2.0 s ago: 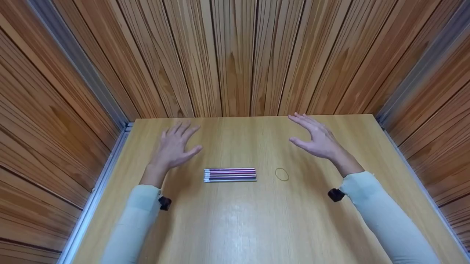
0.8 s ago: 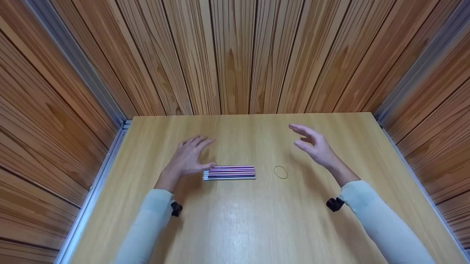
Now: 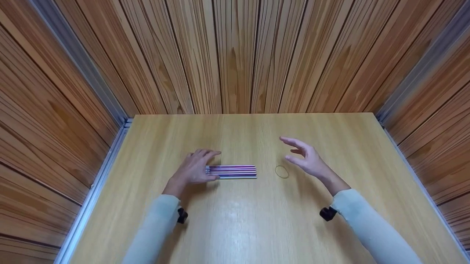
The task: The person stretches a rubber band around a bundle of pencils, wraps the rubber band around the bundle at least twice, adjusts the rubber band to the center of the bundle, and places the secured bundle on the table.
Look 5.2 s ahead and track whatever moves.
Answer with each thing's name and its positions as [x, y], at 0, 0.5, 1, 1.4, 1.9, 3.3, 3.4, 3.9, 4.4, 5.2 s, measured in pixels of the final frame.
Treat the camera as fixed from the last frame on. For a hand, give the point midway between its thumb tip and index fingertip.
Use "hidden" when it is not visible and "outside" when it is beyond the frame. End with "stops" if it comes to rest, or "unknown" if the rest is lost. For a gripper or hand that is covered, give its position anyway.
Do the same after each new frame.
bundle of colored pencils: [231, 172] [231, 172] [231, 172] [231, 172] [231, 172] [230, 171] [229, 171] [229, 170] [230, 164] [228, 157]
left hand: [224, 165] [226, 170] [226, 174] [227, 176] [227, 177] [227, 174] [227, 173] [226, 172] [227, 167] [225, 161]
right hand: [287, 148] [284, 151] [283, 151] [283, 146] [280, 144] [275, 146] stops

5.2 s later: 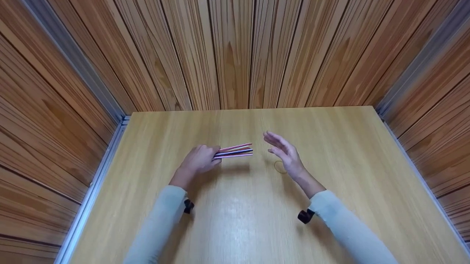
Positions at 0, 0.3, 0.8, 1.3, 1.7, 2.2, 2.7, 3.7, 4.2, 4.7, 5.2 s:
right hand: [274, 140] [267, 144] [259, 150] [257, 149] [260, 151] [261, 150] [258, 150] [255, 153] [272, 145] [277, 153] [284, 168]

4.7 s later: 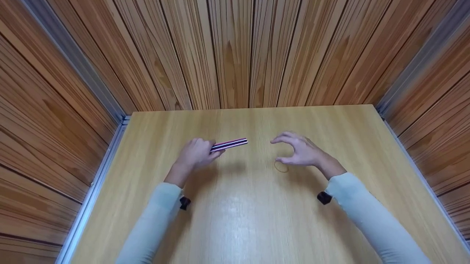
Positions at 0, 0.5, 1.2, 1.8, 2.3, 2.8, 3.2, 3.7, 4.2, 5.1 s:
rubber band: [281, 166] [281, 166] [281, 166] [279, 164] [279, 152] [281, 150] [278, 152] [275, 149] [275, 150] [270, 152]
right hand: [277, 152] [284, 167] [288, 174] [287, 169] [285, 153] [287, 149] [282, 149] [277, 149] [275, 152] [268, 150]

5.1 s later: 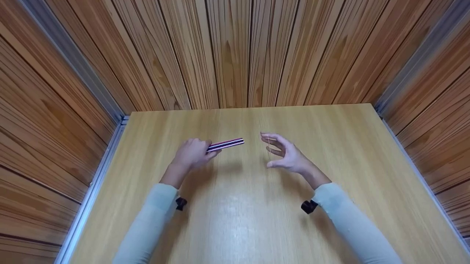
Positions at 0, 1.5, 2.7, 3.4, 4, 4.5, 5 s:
bundle of colored pencils: [216, 147] [237, 154] [235, 162] [223, 141] [223, 137] [223, 132] [232, 135]
rubber band: [269, 151] [256, 150] [253, 146] [244, 152] [248, 154] [258, 152] [263, 142]
left hand: [218, 152] [238, 158] [238, 166] [224, 147] [225, 145] [227, 139] [233, 139]
right hand: [267, 150] [252, 150] [248, 143] [245, 165] [247, 158] [260, 146] [267, 138]

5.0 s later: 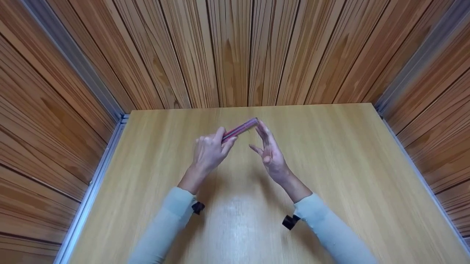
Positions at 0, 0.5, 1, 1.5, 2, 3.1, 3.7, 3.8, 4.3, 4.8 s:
bundle of colored pencils: [232, 134] [236, 140] [238, 148] [235, 155] [234, 156] [222, 133] [225, 131] [226, 132] [232, 140] [233, 144]
rubber band: [263, 141] [268, 141] [257, 149] [254, 149] [252, 148] [248, 140] [258, 134] [260, 135] [263, 136] [259, 140]
left hand: [233, 138] [237, 144] [239, 151] [238, 159] [239, 159] [227, 140] [229, 137] [230, 137] [234, 143] [234, 147]
right hand: [268, 137] [264, 137] [252, 148] [246, 151] [247, 151] [251, 146] [261, 135] [260, 134] [261, 133] [253, 139]

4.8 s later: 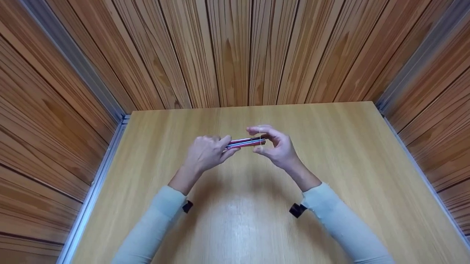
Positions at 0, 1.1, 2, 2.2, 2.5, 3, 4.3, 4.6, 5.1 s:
bundle of colored pencils: [234, 144] [234, 145] [243, 143] [244, 142] [244, 143] [245, 144] [245, 141] [250, 143] [248, 144]
left hand: [235, 148] [235, 149] [236, 148] [235, 145] [237, 144] [239, 145] [240, 143] [246, 146] [243, 146]
right hand: [254, 139] [256, 144] [266, 142] [268, 141] [267, 142] [266, 143] [270, 140] [264, 144] [265, 145]

